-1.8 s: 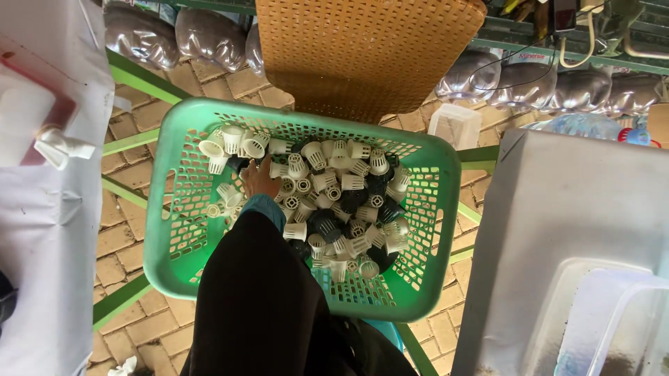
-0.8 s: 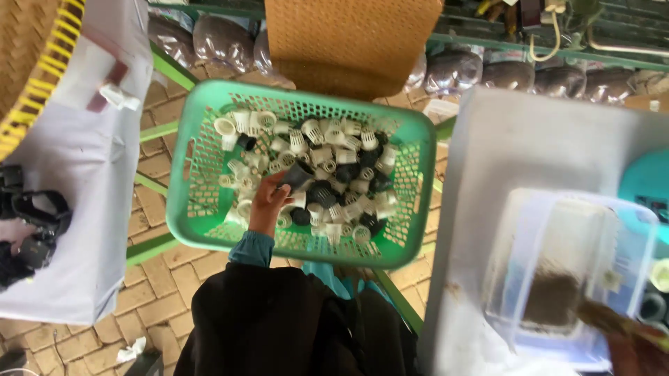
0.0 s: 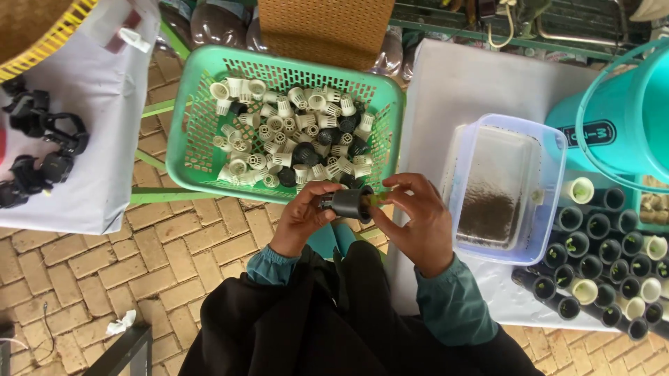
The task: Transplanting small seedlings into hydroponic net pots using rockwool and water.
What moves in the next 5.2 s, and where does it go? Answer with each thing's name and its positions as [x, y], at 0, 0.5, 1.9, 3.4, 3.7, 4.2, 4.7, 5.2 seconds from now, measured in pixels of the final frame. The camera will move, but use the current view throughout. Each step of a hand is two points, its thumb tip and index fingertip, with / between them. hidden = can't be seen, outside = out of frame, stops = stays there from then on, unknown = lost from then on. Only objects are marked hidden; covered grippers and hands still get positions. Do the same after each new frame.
round woven bamboo tray: [31, 29] [31, 29] [154, 78] [359, 138] [366, 135] [367, 140] [366, 145] [381, 154]
black net pot: [350, 203] [332, 198] [462, 271] [540, 302] [540, 302] [540, 302] hidden hidden
seedling in rockwool: [376, 198] hidden [461, 267] hidden hidden hidden hidden hidden
bunch of black net pots with seedlings: hidden hidden hidden [554, 286] [554, 286] [535, 276] [517, 270] [587, 299]
left hand: [334, 212]/[335, 188] [321, 207]/[322, 182] [206, 55]/[223, 21] [334, 275]/[315, 243] [334, 266]/[315, 236] [337, 271]/[314, 239] [346, 278]/[323, 249] [356, 280]/[334, 252]
right hand: [375, 209]/[384, 201] [354, 206]/[348, 196] [445, 291]/[481, 247] [546, 312]/[571, 301] [547, 300]/[566, 287] [529, 293]/[537, 268] [520, 286]/[522, 272] [614, 323]/[624, 308]

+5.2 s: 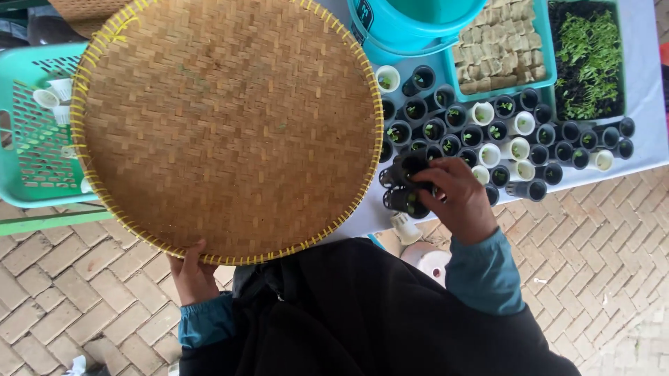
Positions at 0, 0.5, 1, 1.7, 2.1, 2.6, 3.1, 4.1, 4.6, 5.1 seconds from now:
round woven bamboo tray: [227, 123] [209, 122] [212, 127] [209, 123] [212, 122] [213, 116] [213, 117] [227, 123] stops
bunch of black net pots with seedlings: [408, 185] [444, 160] [315, 115] [325, 119] stops
white net pot with seedling: [406, 228] [406, 228] [404, 226] [402, 224] [402, 193] [396, 168] [392, 169] [339, 76] [286, 90] [288, 82]
bunch of three black net pots with seedlings: hidden hidden hidden [393, 140] [393, 140] [393, 140] [393, 139] [326, 28] [275, 60] [283, 53]
left hand: [201, 244]/[177, 226] [193, 245]/[164, 228] [196, 250]/[170, 237] [195, 252]/[170, 238] [196, 250]/[169, 234] [198, 247]/[169, 236] [198, 246]/[175, 234] [208, 246]/[185, 233] stops
right hand: [421, 195]/[419, 177] [460, 171]/[458, 149] [321, 131]/[314, 116] [400, 244]/[416, 222] [403, 207]/[414, 185] [391, 185]/[403, 161] [397, 164]/[390, 139] [341, 55]/[334, 40] [285, 82]/[274, 70] [356, 166]/[362, 121]

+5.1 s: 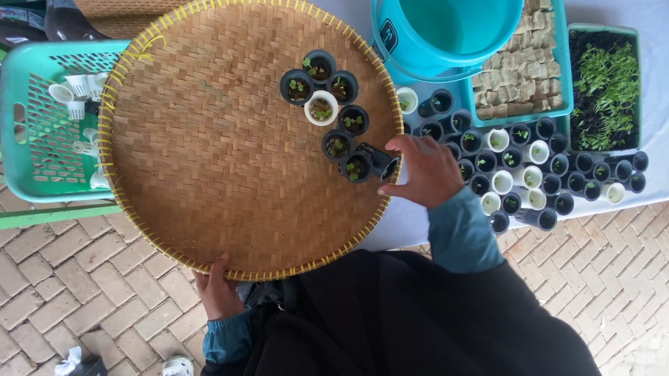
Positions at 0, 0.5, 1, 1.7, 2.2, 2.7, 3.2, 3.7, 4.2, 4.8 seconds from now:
round woven bamboo tray: [251, 138] [249, 137] [240, 131] [231, 127] [230, 128] [232, 128] [236, 129] [251, 135] [253, 132] [240, 124]
black net pot with seedling: [380, 163] [380, 140] stops
bunch of black and white net pots: [486, 205] [486, 205] [486, 205] [486, 205] [476, 202] [474, 200] [507, 217] [382, 188] [275, 126] [272, 126]
left hand: [224, 258]/[205, 245] [225, 259]/[199, 245] [219, 258]/[199, 244] [203, 258]/[188, 254] [204, 259]/[191, 256] [208, 258]/[185, 252] [211, 255]/[193, 249] [226, 258]/[206, 243] [228, 257]/[203, 241] [217, 255]/[200, 239]
right hand: [383, 190]/[392, 146] [377, 157]/[376, 116] [445, 178]/[456, 138] [480, 217]/[499, 201] [472, 213]/[489, 190] [474, 209]/[482, 190] [507, 227]/[511, 210] [403, 202]/[390, 183] [279, 136]/[266, 123] [414, 178]/[421, 152]

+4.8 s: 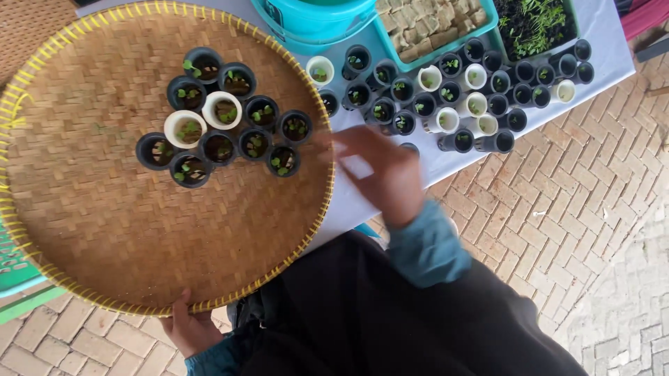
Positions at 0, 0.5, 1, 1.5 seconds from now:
small bunch of black and white net pots: [452, 131] [444, 135] [424, 154] [414, 160]
left hand: [185, 295]/[165, 285] [176, 302]/[153, 300] [175, 303]/[150, 303] [171, 300]/[146, 299]
right hand: [333, 161]/[325, 134] [453, 144]/[443, 131] [430, 155]/[411, 143] [431, 155]/[405, 156]

